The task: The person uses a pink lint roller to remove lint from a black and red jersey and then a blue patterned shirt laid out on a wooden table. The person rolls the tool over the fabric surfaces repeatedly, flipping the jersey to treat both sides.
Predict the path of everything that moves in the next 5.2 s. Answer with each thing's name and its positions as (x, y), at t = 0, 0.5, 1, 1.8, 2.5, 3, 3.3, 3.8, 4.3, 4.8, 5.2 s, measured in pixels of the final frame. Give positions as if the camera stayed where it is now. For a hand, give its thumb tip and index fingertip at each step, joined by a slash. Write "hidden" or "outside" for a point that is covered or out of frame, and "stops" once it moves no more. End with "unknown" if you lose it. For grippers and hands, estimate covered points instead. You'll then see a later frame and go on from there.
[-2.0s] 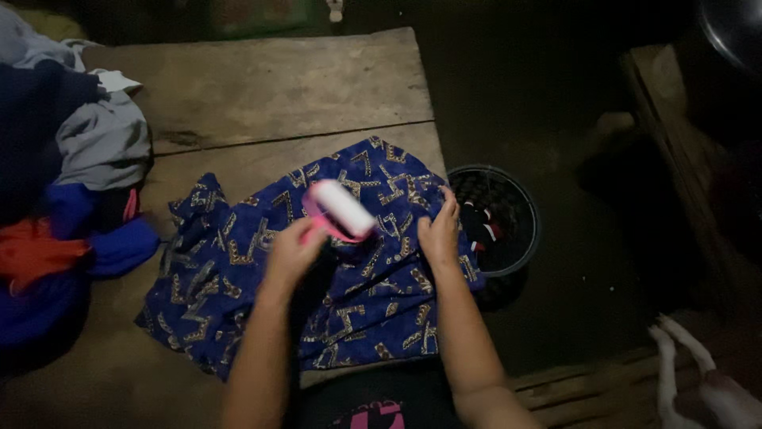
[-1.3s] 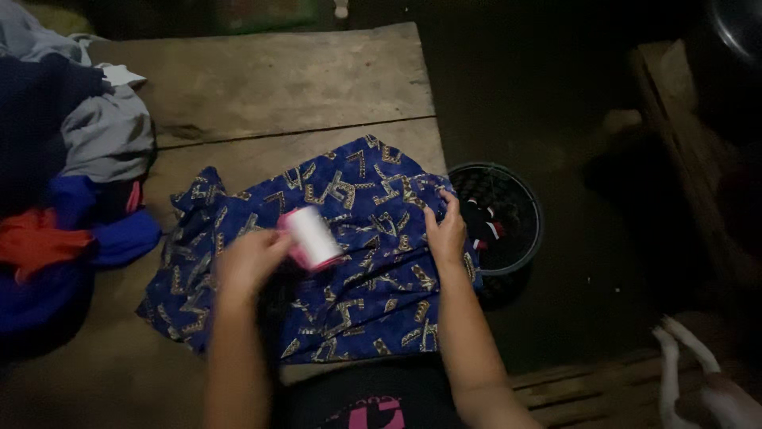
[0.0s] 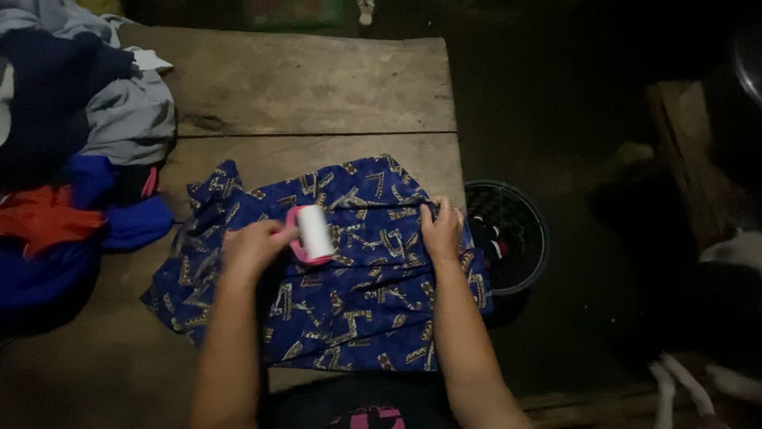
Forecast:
pink lint roller: (307, 234) (364, 193) (353, 193) (369, 202) (168, 259) (143, 272) (167, 281) (299, 273) (269, 273) (203, 313) (299, 288)
blue patterned shirt: (324, 269) (324, 269) (324, 269) (324, 269) (319, 266) (325, 245) (331, 250) (328, 241) (337, 241) (328, 242) (330, 247)
left hand: (300, 231)/(285, 233) (357, 192)/(345, 189) (340, 189)/(329, 187) (362, 198)/(349, 198) (195, 280)/(157, 277) (165, 297)/(153, 294) (185, 305)/(159, 302) (289, 284)/(282, 286) (254, 283)/(254, 290) (202, 313)/(197, 324) (290, 291)/(281, 295)
right hand: (423, 205)/(436, 200) (420, 211)/(429, 201) (429, 206)/(438, 197) (417, 204)/(435, 195) (347, 259)/(364, 213) (378, 213)/(382, 203) (320, 323)/(316, 300) (346, 273)/(349, 272) (351, 278)/(362, 278) (349, 274)/(362, 281) (362, 258)/(359, 272)

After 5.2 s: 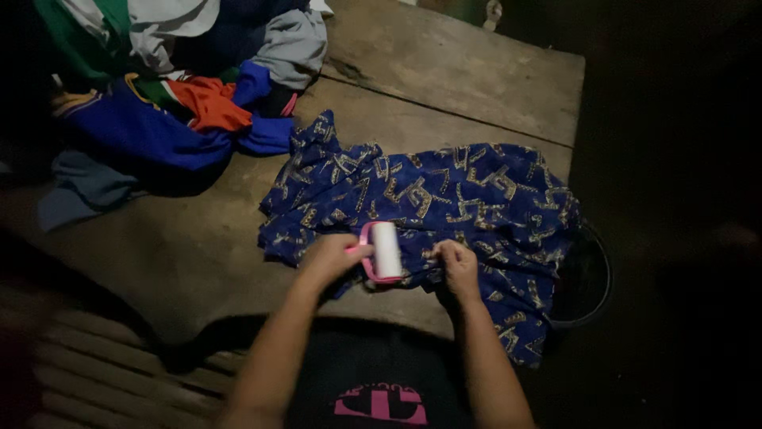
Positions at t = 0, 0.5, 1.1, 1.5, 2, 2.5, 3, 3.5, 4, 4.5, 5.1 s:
pink lint roller: (379, 251) (273, 219) (316, 150) (311, 207) (372, 215) (301, 242) (391, 240) (295, 195) (302, 184) (291, 191) (417, 231)
blue patterned shirt: (426, 224) (423, 236) (419, 241) (423, 244) (413, 243) (411, 245) (401, 244) (415, 247) (417, 239) (416, 250) (411, 250)
left hand: (371, 252)/(359, 253) (276, 244)/(268, 233) (313, 180)/(300, 162) (295, 229)/(289, 218) (369, 242)/(354, 221) (290, 239)/(280, 252) (384, 237)/(370, 241) (305, 224)/(278, 213) (299, 216)/(292, 204) (297, 222)/(280, 214) (405, 232)/(393, 232)
right hand: (444, 245)/(437, 256) (406, 251)/(413, 238) (469, 214)/(474, 211) (474, 201)/(475, 193) (452, 223)/(464, 216) (471, 210)/(484, 202) (468, 211)/(482, 202) (444, 247)/(440, 226) (463, 230)/(464, 225) (463, 214)/(491, 202) (463, 204)/(475, 197)

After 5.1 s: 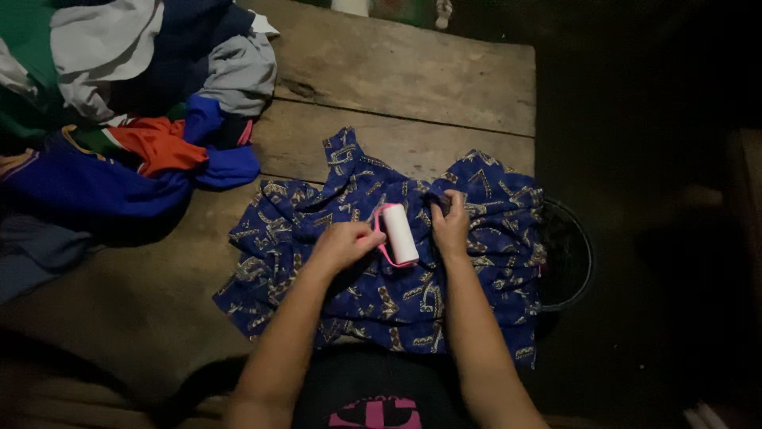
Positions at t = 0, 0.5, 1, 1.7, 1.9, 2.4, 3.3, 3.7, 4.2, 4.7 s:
pink lint roller: (392, 235) (283, 247) (325, 241) (322, 251) (263, 254) (272, 186) (333, 261) (342, 250) (275, 262) (313, 224)
left hand: (380, 238)/(369, 239) (276, 246)/(270, 252) (312, 243)/(304, 249) (311, 252)/(300, 259) (252, 258)/(246, 267) (282, 209)/(265, 204) (316, 261)/(310, 266) (329, 248)/(319, 260) (268, 257)/(257, 271) (299, 216)/(288, 223)
right hand: (435, 201)/(445, 193) (430, 208)/(439, 195) (426, 211)/(433, 196) (423, 214)/(431, 198) (410, 211)/(427, 195) (355, 183)/(372, 178) (392, 250)/(401, 246) (388, 249)/(397, 247) (387, 245)/(397, 242) (386, 223)/(398, 226)

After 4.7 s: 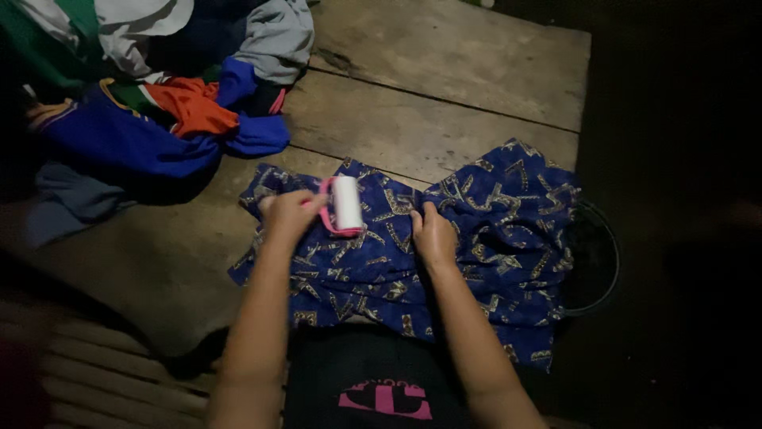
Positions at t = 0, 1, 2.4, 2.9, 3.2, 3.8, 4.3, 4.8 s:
pink lint roller: (339, 205) (368, 244) (361, 186) (279, 213) (279, 226) (312, 100) (316, 206) (300, 216)
blue patterned shirt: (417, 250) (413, 247) (416, 248) (427, 250) (417, 255) (462, 151) (429, 191) (418, 198)
left hand: (327, 196)/(315, 202) (356, 240)/(347, 245) (371, 230)/(364, 195) (296, 260)/(278, 227) (299, 266)/(275, 248) (343, 146)/(338, 123) (311, 249)/(314, 230) (291, 235)/(292, 232)
right hand: (414, 210)/(425, 213) (416, 207)/(422, 209) (384, 210)/(379, 202) (439, 260)/(445, 198) (462, 266)/(462, 232) (485, 150)/(496, 134) (472, 257)/(483, 236) (388, 281)/(379, 257)

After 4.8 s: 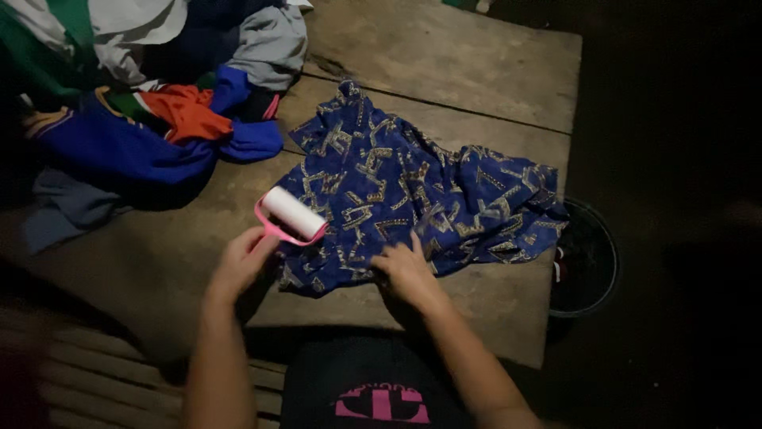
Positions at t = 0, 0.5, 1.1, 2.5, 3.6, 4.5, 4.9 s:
pink lint roller: (289, 218) (309, 244) (295, 246) (350, 242) (271, 189) (261, 235) (351, 228)
blue patterned shirt: (407, 200) (399, 202) (383, 204) (379, 201) (400, 211) (384, 217) (384, 217)
left hand: (280, 237)/(281, 234) (296, 247)/(295, 252) (272, 244)/(274, 253) (342, 231)/(329, 236) (276, 213)/(272, 205) (247, 237)/(242, 242) (341, 226)/(332, 223)
right hand: (377, 283)/(369, 259) (399, 275)/(405, 276) (345, 289)/(345, 270) (372, 274)/(397, 212) (444, 278)/(431, 265) (390, 231)/(397, 201) (397, 227)/(399, 202)

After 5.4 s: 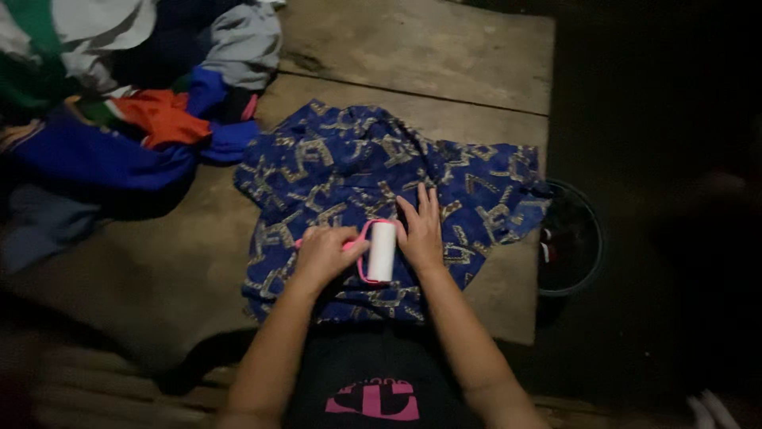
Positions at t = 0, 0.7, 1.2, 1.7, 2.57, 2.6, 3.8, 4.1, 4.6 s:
pink lint roller: (375, 249) (377, 253) (393, 218) (341, 248) (385, 230) (403, 229) (321, 204) (364, 207) (365, 220)
left hand: (367, 247)/(358, 242) (364, 282)/(354, 260) (389, 241)/(378, 226) (335, 246)/(324, 253) (375, 226)/(366, 232) (390, 226)/(382, 232) (314, 231)/(309, 220) (355, 230)/(345, 215) (354, 220)/(345, 219)
right hand: (394, 222)/(399, 197) (482, 218)/(535, 203) (503, 227)/(507, 212) (507, 234)/(512, 223) (501, 224)/(514, 217) (500, 224)/(514, 217) (509, 223)/(514, 214) (513, 229)/(547, 207) (450, 236)/(472, 207)

